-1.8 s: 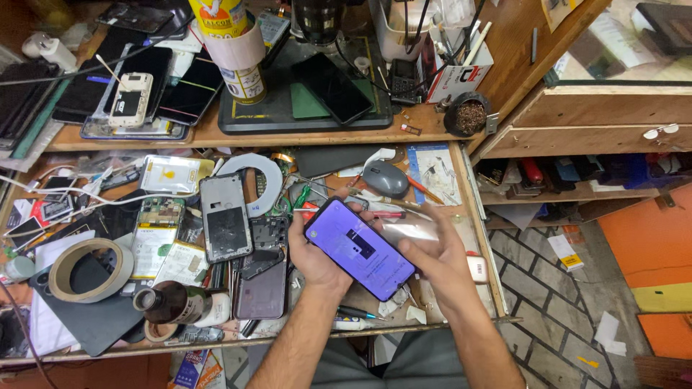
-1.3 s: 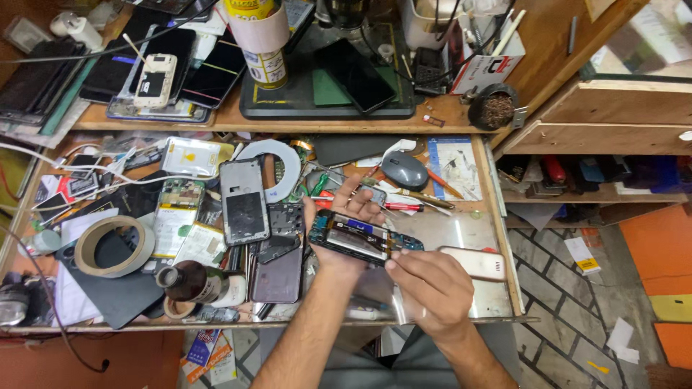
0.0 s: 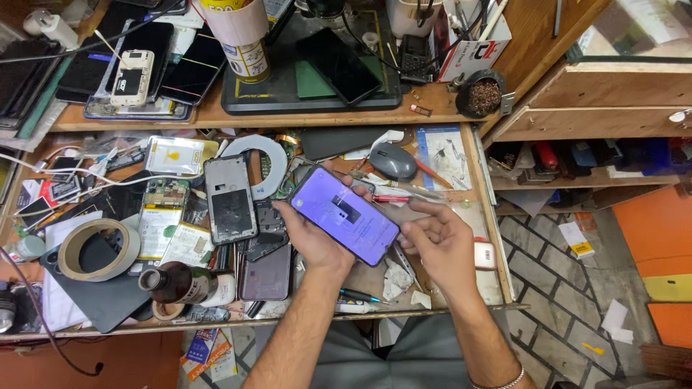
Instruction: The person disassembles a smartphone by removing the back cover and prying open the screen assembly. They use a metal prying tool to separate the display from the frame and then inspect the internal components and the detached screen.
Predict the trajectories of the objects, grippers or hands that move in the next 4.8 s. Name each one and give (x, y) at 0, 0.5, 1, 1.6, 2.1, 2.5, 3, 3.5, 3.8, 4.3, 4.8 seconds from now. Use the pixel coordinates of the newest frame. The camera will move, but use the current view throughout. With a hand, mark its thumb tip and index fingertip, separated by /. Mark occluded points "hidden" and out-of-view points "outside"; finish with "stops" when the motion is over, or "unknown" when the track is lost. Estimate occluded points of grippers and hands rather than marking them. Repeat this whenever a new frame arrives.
smartphone with cracked screen: (345, 215) (337, 211) (379, 184) (349, 198) (340, 208) (339, 204) (341, 203) (338, 201) (341, 203) stops
clear plastic sheet: (398, 219) (386, 226) (413, 220) (359, 175) (340, 195) (340, 197) stops
left hand: (271, 203)/(327, 167) (265, 206)/(314, 165) (326, 193)/(341, 170) (344, 218)/(340, 201) (311, 206)/(303, 190) (307, 210)/(303, 201) (310, 212)/(307, 208) (309, 213)/(304, 204) (306, 215)/(305, 202) (310, 220)/(305, 203) (303, 218)/(305, 197)
right hand: (407, 226)/(412, 207) (382, 260)/(398, 218) (426, 200)/(432, 179) (374, 185)/(376, 160) (369, 201)/(373, 189) (369, 201)/(373, 188) (367, 204)/(371, 197) (367, 206)/(365, 186) (364, 211)/(366, 198) (371, 212)/(368, 198) (366, 218)/(367, 204)

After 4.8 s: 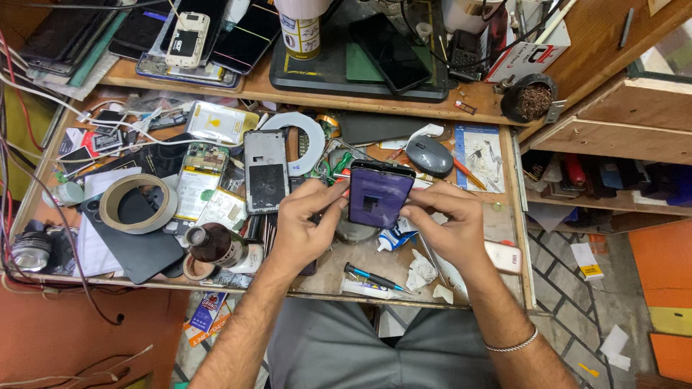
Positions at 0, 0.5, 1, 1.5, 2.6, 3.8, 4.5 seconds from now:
left hand: (341, 202)/(347, 180) (348, 204)/(345, 185) (346, 205)/(350, 184) (349, 204)/(347, 186) (337, 204)/(356, 178) (334, 216)/(351, 183) (333, 217)/(350, 185)
right hand: (405, 210)/(407, 195) (408, 210)/(405, 192) (408, 215)/(410, 202) (412, 212)/(409, 201) (408, 217)/(408, 204) (401, 223)/(403, 199) (400, 224)/(402, 206)

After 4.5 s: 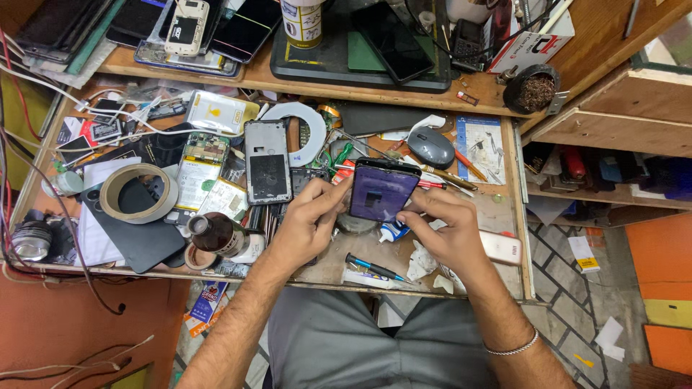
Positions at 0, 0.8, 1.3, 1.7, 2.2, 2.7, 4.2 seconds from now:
smartphone with cracked screen: (383, 191) (387, 187) (385, 173) (379, 168) (375, 170) (372, 167) (362, 171)
left hand: (334, 209)/(351, 176) (349, 210)/(352, 174) (355, 189)/(358, 154) (320, 166)/(364, 143) (310, 167)/(359, 146) (298, 166)/(356, 144) (299, 169)/(343, 150)
right hand: (401, 216)/(404, 197) (408, 210)/(406, 194) (409, 196)/(407, 181) (405, 189)/(403, 176) (411, 182)/(413, 167) (405, 193)/(408, 169) (393, 201)/(401, 168)

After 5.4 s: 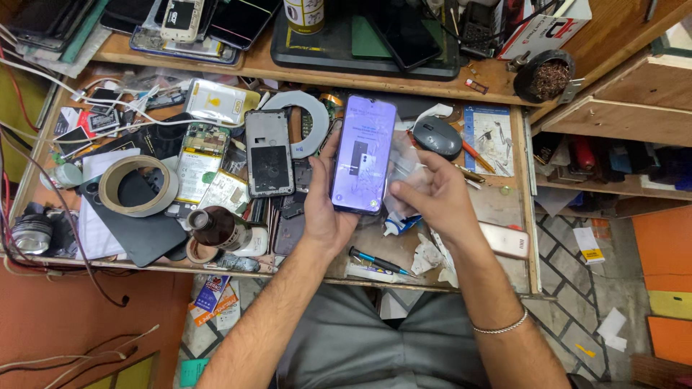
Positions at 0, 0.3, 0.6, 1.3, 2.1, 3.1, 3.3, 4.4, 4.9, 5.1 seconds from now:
smartphone with cracked screen: (363, 155) (359, 155) (356, 155) (356, 155) (354, 151) (372, 160) (372, 163) (382, 161) (383, 161) (387, 163)
clear plastic sheet: (403, 168) (403, 176) (402, 191) (402, 206) (401, 209) (417, 183) (477, 135) hidden hidden hidden
left hand: (307, 155)/(345, 130) (300, 156)/(343, 133) (295, 156)/(340, 131) (292, 155)/(339, 130) (291, 153)/(336, 128) (306, 155)/(353, 133) (318, 155)/(355, 131) (318, 161)/(362, 134) (321, 165)/(363, 135) (342, 167)/(362, 142)
right hand: (395, 185)/(401, 153) (391, 197)/(405, 154) (392, 205)/(406, 158) (394, 227)/(407, 177) (395, 243)/(405, 195) (428, 191)/(426, 164) (475, 152)/(480, 128) (403, 184)/(395, 176) (406, 185)/(395, 177) (402, 191)/(401, 176)

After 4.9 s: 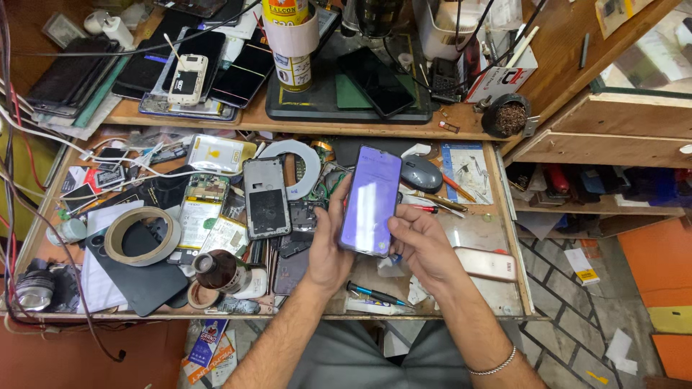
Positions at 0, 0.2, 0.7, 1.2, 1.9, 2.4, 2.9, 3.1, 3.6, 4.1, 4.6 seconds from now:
smartphone with cracked screen: (371, 201) (375, 202) (369, 216) (378, 228) (375, 229) (375, 232) (377, 231) (370, 215) (346, 207) stops
left hand: (315, 208)/(351, 179) (334, 208)/(351, 185) (330, 215)/(384, 222) (348, 222)/(394, 237) (346, 224)/(394, 240) (350, 233)/(391, 241) (352, 225)/(389, 223) (340, 211)/(384, 213) (315, 199)/(371, 203) (328, 201)/(379, 211) (325, 204)/(361, 196)
right hand: (394, 221)/(384, 214) (390, 227)/(388, 213) (406, 209)/(412, 193) (394, 215)/(402, 210) (392, 222)/(408, 210) (399, 219)/(412, 212) (397, 216)/(409, 211) (400, 217)/(410, 203) (369, 248)/(371, 226) (367, 255)/(362, 238) (370, 245)/(380, 225)

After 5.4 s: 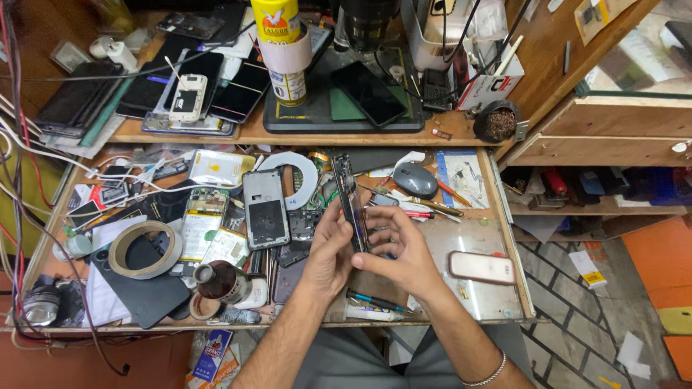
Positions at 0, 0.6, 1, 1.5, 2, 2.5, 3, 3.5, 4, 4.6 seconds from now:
smartphone with cracked screen: (350, 205) (348, 203) (351, 202) (360, 200) (391, 223) (390, 224) (375, 232) (360, 253) (368, 250) (370, 251)
left hand: (349, 226)/(356, 193) (355, 233)/(357, 190) (357, 227)/(354, 190) (366, 211)/(354, 181) (383, 252)/(380, 198) (373, 256)/(370, 191) (294, 250)/(338, 181) (243, 284)/(349, 209) (250, 270)/(356, 199) (255, 261)/(357, 199)
right hand: (357, 262)/(368, 212) (364, 264)/(374, 227) (366, 259)/(380, 234) (377, 245)/(378, 212) (404, 252)/(383, 187) (397, 252)/(386, 196) (392, 271)/(406, 211) (373, 290)/(407, 229) (379, 290)/(410, 227) (381, 291)/(412, 227)

